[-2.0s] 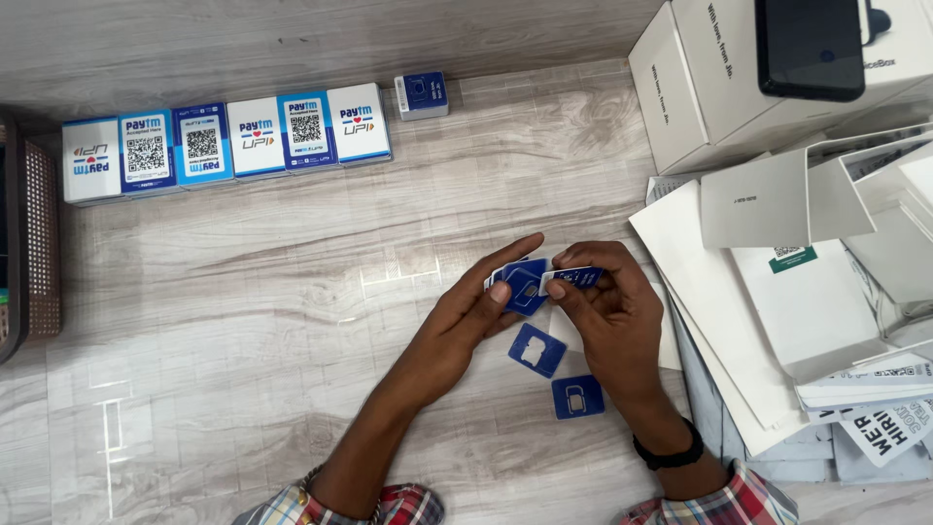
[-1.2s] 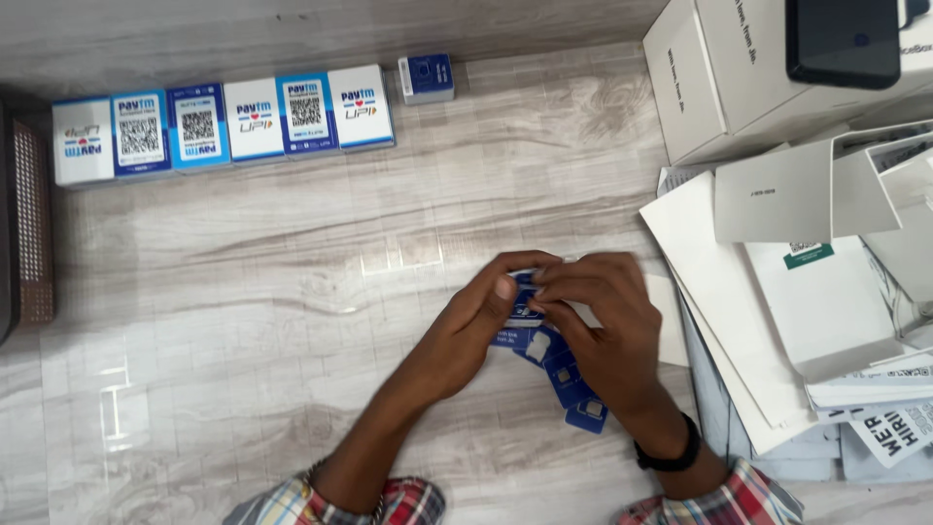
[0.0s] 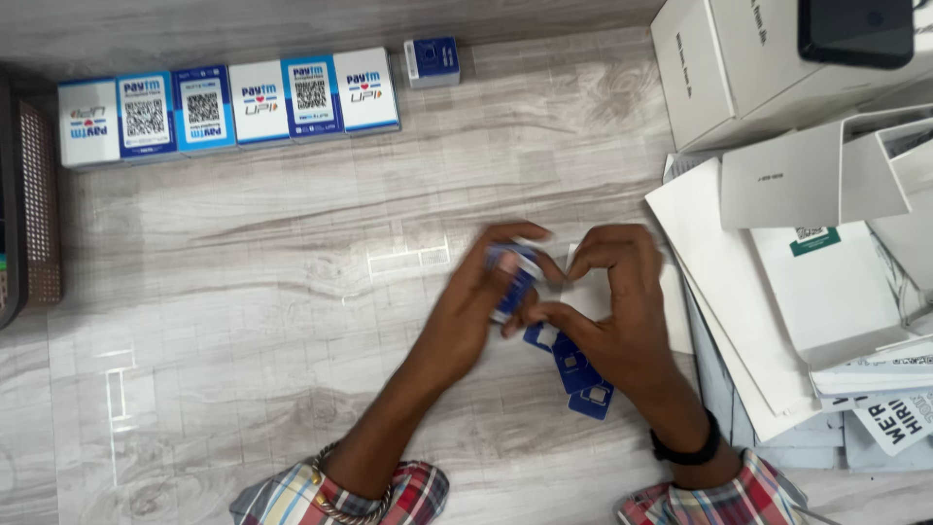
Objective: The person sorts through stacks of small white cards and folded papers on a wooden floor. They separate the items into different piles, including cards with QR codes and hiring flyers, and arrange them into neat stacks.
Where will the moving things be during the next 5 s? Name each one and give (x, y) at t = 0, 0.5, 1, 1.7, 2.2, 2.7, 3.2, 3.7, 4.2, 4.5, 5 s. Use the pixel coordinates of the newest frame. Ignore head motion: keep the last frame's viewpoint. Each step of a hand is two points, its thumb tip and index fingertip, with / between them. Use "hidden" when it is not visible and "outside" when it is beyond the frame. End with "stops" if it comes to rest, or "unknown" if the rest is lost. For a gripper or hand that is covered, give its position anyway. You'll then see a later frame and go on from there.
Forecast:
stack of blue SIM cards: (512, 284) (466, 239) (470, 249) (516, 303) (514, 291) (485, 245) (511, 265) (491, 270) (491, 266) (499, 266) (501, 270)
blue SIM card frame with hole: (544, 335) (547, 304) (558, 311) hidden hidden hidden hidden hidden hidden hidden hidden
blue SIM card: (573, 365) (573, 365) (554, 323) (560, 284) hidden hidden hidden hidden hidden hidden hidden
blue SIM card: (592, 397) (592, 397) (592, 397) (592, 397) (592, 397) (588, 395) (520, 262) hidden hidden hidden hidden
left hand: (513, 253)/(544, 237) (487, 243)/(474, 199) (495, 251)/(491, 205) (495, 254)/(555, 278) (491, 250)/(544, 246) (449, 221)/(498, 203) (479, 233)/(529, 223) (457, 234)/(498, 191) (445, 228)/(521, 205) (483, 258)/(519, 231) (498, 259)/(525, 236)
right hand: (527, 306)/(570, 259) (540, 301)/(541, 283) (544, 344)/(546, 304) (572, 295)/(562, 268) (542, 354)/(540, 311) (566, 419)/(571, 343) (508, 259)/(534, 222) (483, 309)/(495, 268) (482, 301)/(504, 269) (482, 305)/(509, 263) (491, 304)/(517, 271)

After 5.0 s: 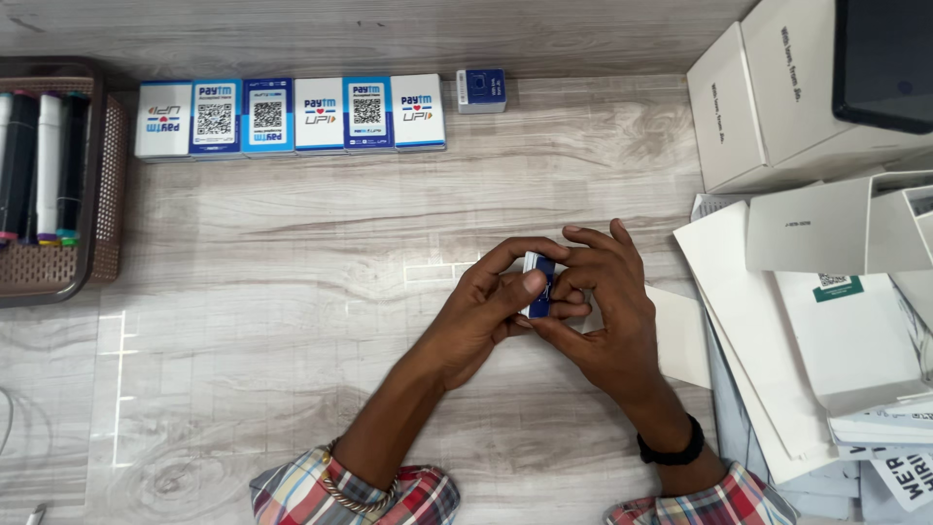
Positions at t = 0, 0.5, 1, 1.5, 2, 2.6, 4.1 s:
stack of blue SIM cards: (538, 284) (532, 281) (511, 286) (489, 114) (485, 113) (483, 119) (468, 125)
left hand: (539, 272)/(563, 254) (541, 278)/(559, 259) (523, 259)/(527, 212) (469, 139)/(458, 99) (476, 135)/(460, 79) (473, 140)/(466, 80) (458, 153)/(437, 92)
right hand: (525, 316)/(554, 287) (512, 317)/(549, 295) (535, 278)/(526, 262) (508, 106)/(530, 85) (503, 115)/(515, 91) (496, 132)/(517, 102) (481, 147)/(497, 69)

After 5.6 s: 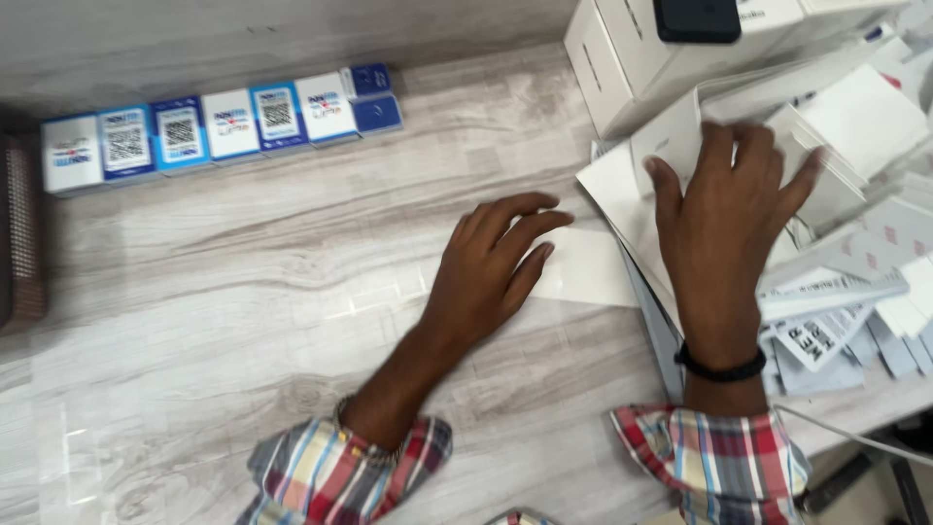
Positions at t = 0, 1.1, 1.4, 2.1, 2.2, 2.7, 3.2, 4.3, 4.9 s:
white folded stand with large QR code: (685, 149) (362, 233) (138, 300) (117, 435) (106, 453) hidden hidden outside outside
white folded card stand: hidden (536, 361) (490, 360) (505, 344) (503, 343) (511, 329) (532, 318) (531, 312) (542, 309)
left hand: (552, 252)/(564, 217) (304, 282)/(280, 196) (72, 356)/outside (283, 488)/(196, 392) (261, 502)/(184, 416) outside outside outside outside
right hand: (652, 164)/(708, 122) (472, 496)/(440, 410) (483, 469)/(471, 450) (508, 425)/(504, 415) (508, 421)/(501, 409) (502, 399)/(493, 369) (516, 376)/(515, 369) (490, 379)/(492, 369) (506, 372)/(501, 355)

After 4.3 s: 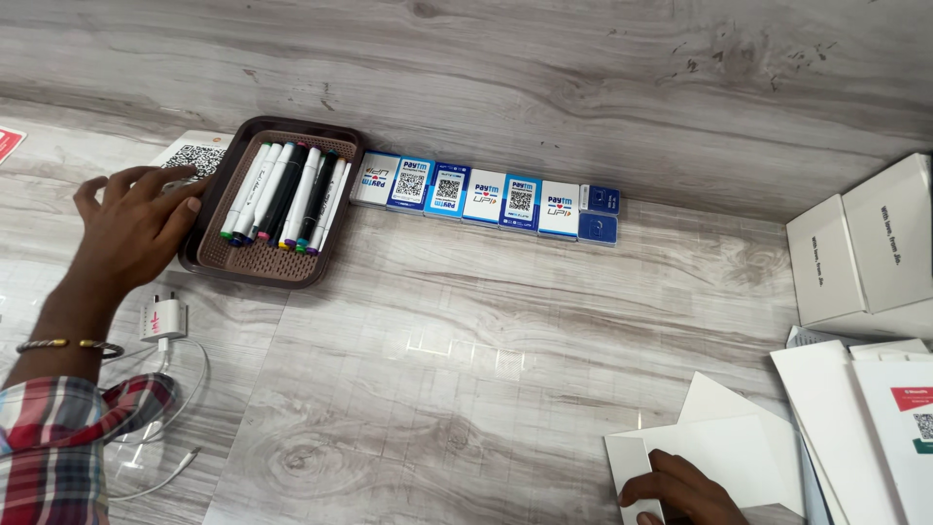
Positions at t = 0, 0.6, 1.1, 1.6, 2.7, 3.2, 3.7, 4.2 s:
white folded stand with large QR code: (187, 168) (178, 177) (259, 187) stops
white folded card stand: (692, 459) (695, 460) (683, 402) (583, 348) (560, 347) (547, 341) (555, 384) (563, 355)
white folded card stand: hidden hidden hidden hidden hidden (797, 396) (611, 394) (569, 349)
white stand with red and green QR label: (907, 445) (907, 445) (907, 445) outside outside stops
left hand: (191, 204)/(203, 184) (170, 251)/(156, 199) (365, 350)/(361, 273) (550, 348)/(610, 359) (532, 345)/(587, 338) (522, 344)/(575, 330) (548, 376)/(618, 386) (552, 364)/(602, 355)
right hand: (630, 507)/(630, 496) (636, 507)/(632, 486) (651, 516)/(690, 509) (832, 447)/outside outside (765, 448)/(816, 440) (635, 506)/(656, 470) (754, 462)/(778, 457)

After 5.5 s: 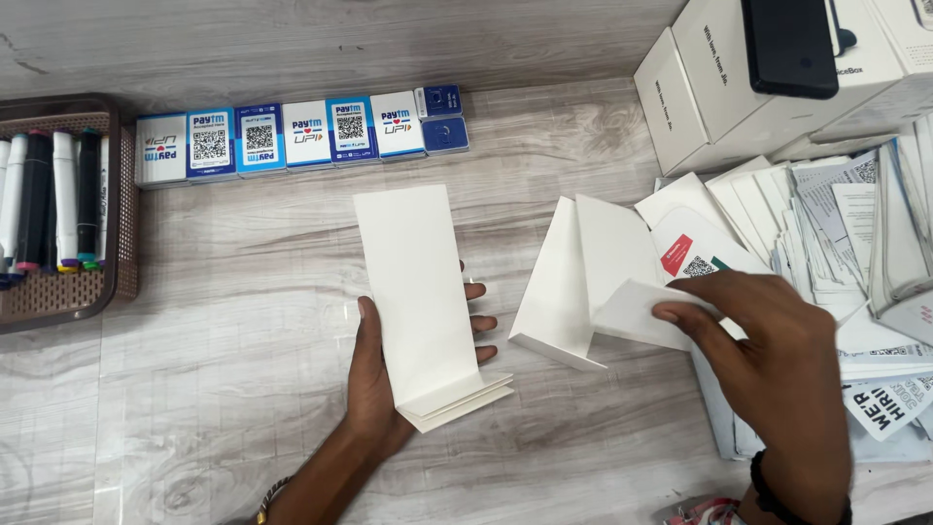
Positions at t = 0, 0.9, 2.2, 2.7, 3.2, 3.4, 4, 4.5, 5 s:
white folded card stand: (418, 306) (389, 326) (461, 370) (380, 316) (518, 283) (541, 347) (469, 365) outside outside
white folded card stand: (624, 270) (351, 255) hidden hidden hidden hidden hidden hidden hidden
left hand: (358, 296)/(452, 270) (319, 295)/(411, 258) (497, 428)/(463, 293) (468, 360)/(427, 274) (486, 408)/(473, 270) (498, 410)/(541, 270) (446, 431)/(424, 289) (34, 483)/outside (58, 491)/outside
right hand: (664, 315)/(680, 294) (598, 360)/(584, 335) (471, 425)/(468, 357) (475, 401)/(470, 375) (586, 333)/(577, 299) (603, 335)/(574, 300) (595, 335)/(558, 286) (539, 341)/(519, 314) (541, 339)/(523, 318)

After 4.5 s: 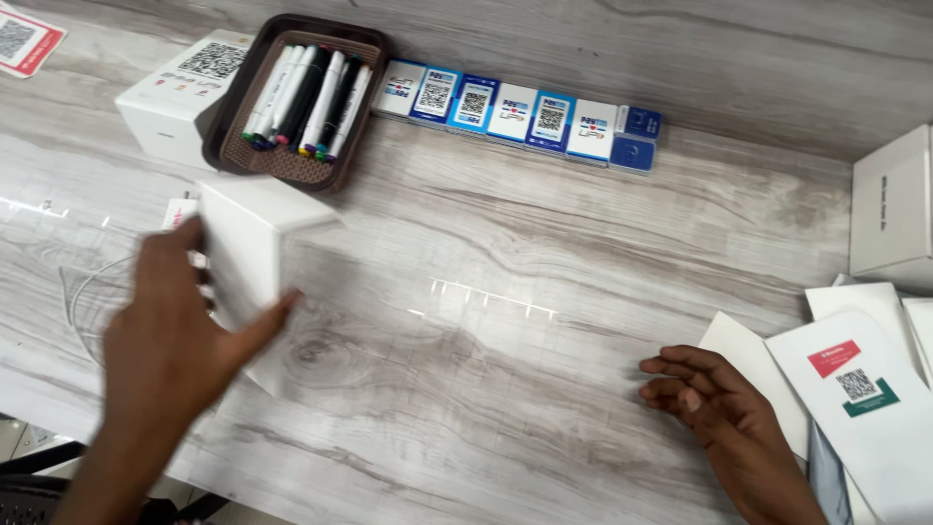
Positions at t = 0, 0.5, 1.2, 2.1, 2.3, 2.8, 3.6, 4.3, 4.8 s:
white folded card stand: (248, 262) (237, 299) (212, 268) (388, 243) (388, 243) hidden hidden hidden hidden
white stand with red and green QR label: (867, 416) (867, 416) (867, 416) (897, 421) (885, 454) (822, 451) (815, 414) (826, 410) (830, 410)
left hand: (294, 301)/(189, 230) (282, 318)/(185, 258) (248, 299)/(152, 241) (379, 295)/(305, 216) (522, 337)/(489, 234) (768, 458)/(826, 415) (809, 420)/(852, 381) (821, 380)/(863, 360) (824, 386)/(870, 362)
right hand: (682, 389)/(664, 358) (680, 390)/(662, 364) (682, 390)/(662, 365) (843, 393)/(862, 362) (841, 426)/outside (838, 433)/(859, 388) outside outside outside

